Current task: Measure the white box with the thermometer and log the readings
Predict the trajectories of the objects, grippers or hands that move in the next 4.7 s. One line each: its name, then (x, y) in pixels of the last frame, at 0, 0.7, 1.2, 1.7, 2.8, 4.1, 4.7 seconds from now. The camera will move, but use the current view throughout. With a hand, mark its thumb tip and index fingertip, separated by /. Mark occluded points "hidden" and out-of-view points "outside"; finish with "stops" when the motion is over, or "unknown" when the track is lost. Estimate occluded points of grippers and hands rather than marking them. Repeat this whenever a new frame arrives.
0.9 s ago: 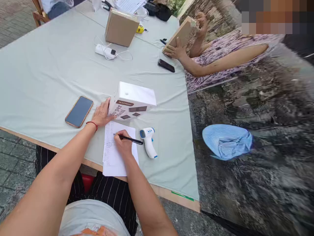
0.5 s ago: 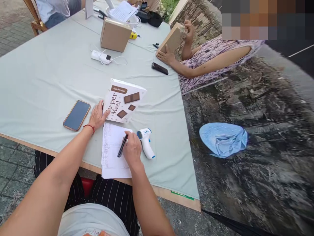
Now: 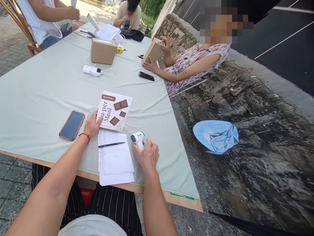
white Super Meal box: (114, 111) (112, 112) (112, 110) (112, 107) (114, 103) (119, 109) (119, 109)
white and blue infrared thermometer: (139, 141) (126, 116) (122, 115) hidden (139, 148) (142, 145) (142, 145)
black pen: (111, 144) (111, 144) (111, 144) (111, 144) (111, 144) (140, 156) (139, 158)
right hand: (135, 145)/(142, 140) (126, 116)/(122, 120) (120, 115)/(119, 120) unknown

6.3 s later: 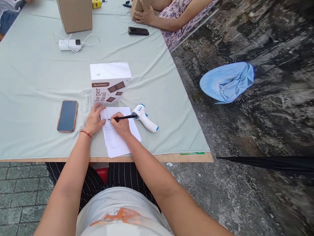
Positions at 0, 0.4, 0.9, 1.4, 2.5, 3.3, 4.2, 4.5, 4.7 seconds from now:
white Super Meal box: (110, 85) (110, 85) (110, 85) (110, 85) (110, 85) (110, 85) (108, 88) (99, 90) (100, 91)
black pen: (123, 117) (123, 118) (123, 119) (123, 118) (124, 119) (127, 122) (112, 134) stops
left hand: (103, 120)/(105, 108) (104, 120)/(106, 108) (104, 121)/(106, 109) (104, 121)/(106, 109) (104, 121)/(106, 109) (103, 120)/(105, 109) (97, 113)/(93, 100) (96, 108)/(89, 102) (93, 107)/(88, 104)
right hand: (112, 119)/(112, 121) (111, 120)/(112, 121) (112, 120)/(113, 121) (112, 120)/(112, 121) (114, 119)/(114, 121) (118, 117)/(117, 117) (113, 103)/(115, 96) (112, 105)/(116, 97) (111, 108)/(114, 99)

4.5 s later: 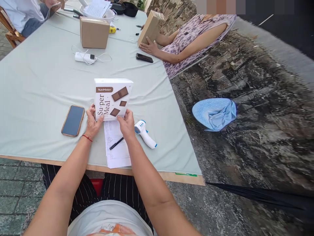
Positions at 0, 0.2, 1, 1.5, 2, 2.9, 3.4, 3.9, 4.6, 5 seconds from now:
white and blue infrared thermometer: (145, 134) (145, 134) (123, 123) (117, 122) (117, 122) (149, 130) (144, 126) (146, 133) stops
black pen: (117, 143) (117, 143) (117, 143) (117, 143) (117, 143) (117, 143) (117, 143) (117, 143) (118, 142) (131, 133)
left hand: (103, 115)/(97, 109) (101, 114)/(96, 110) (100, 113)/(95, 103) (101, 113)/(96, 103) (101, 113)/(96, 103) (101, 111)/(94, 101) (106, 117)/(94, 102) (105, 118)/(97, 104) (104, 123)/(96, 106) (108, 131)/(94, 107)
right hand: (119, 116)/(123, 108) (117, 118)/(121, 110) (118, 129)/(118, 124) (112, 122)/(111, 124) (110, 122)/(110, 125) (140, 132)/(137, 131) (140, 131)/(145, 126) (122, 126)/(126, 114) (128, 138)/(123, 137) (120, 131)/(119, 130)

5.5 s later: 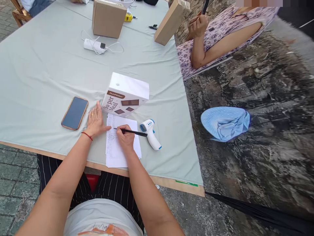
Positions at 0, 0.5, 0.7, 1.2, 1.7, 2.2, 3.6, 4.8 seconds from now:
white Super Meal box: (126, 95) (126, 95) (126, 95) (126, 95) (126, 95) (126, 95) (126, 95) (118, 98)
black pen: (130, 132) (130, 132) (130, 132) (130, 132) (130, 132) (131, 132) (130, 138) (122, 133)
left hand: (110, 128)/(99, 101) (110, 128)/(100, 101) (110, 128)/(100, 100) (110, 128)/(100, 100) (110, 128)/(101, 100) (110, 128)/(101, 100) (110, 128)/(102, 101) (105, 112)/(98, 109)
right hand: (118, 130)/(118, 130) (118, 130)/(117, 130) (118, 130)/(117, 131) (118, 130)/(118, 130) (119, 130)/(118, 131) (119, 130)/(118, 130) (129, 131)/(126, 125) (139, 125)/(145, 119)

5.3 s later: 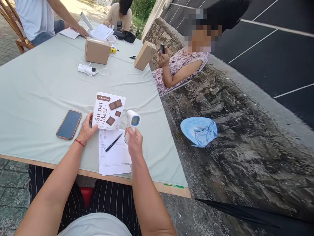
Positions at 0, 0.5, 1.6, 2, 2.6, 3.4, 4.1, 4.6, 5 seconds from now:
white Super Meal box: (108, 111) (108, 112) (110, 111) (112, 110) (114, 110) stops
white and blue infrared thermometer: (131, 123) (117, 115) (137, 131) (141, 144) (143, 150) stops
black pen: (114, 142) (114, 142) (114, 142) (114, 142) (114, 143) (121, 143) stops
left hand: (98, 125)/(93, 113) (97, 125)/(95, 113) (98, 127)/(93, 112) (100, 126)/(93, 112) (98, 127)/(96, 116) (105, 141)/(96, 117) (105, 140)/(97, 117) unknown
right hand: (128, 127)/(126, 132) (115, 115)/(115, 120) (129, 137)/(128, 133) (136, 148)/(141, 144) (122, 142)/(119, 140) (112, 141)/(111, 142) stops

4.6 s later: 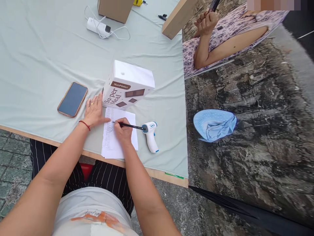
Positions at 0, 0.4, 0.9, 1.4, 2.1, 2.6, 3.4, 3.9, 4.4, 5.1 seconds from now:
white Super Meal box: (128, 86) (128, 86) (128, 86) (128, 86) (128, 86) (128, 86) (121, 84) stops
white and blue infrared thermometer: (151, 136) (151, 136) (151, 136) (151, 136) (151, 136) (151, 136) (151, 136) (149, 126) (124, 111) (123, 112)
black pen: (129, 125) (128, 125) (129, 126) (129, 125) (129, 125) (123, 129) stops
right hand: (116, 123)/(116, 125) (116, 123)/(116, 124) (117, 123)/(116, 124) (117, 124)/(116, 125) (118, 123)/(118, 124) (133, 127)/(128, 116) (130, 112)/(135, 103) (142, 127)/(143, 126) (120, 111)/(116, 111) (119, 111)/(117, 113)

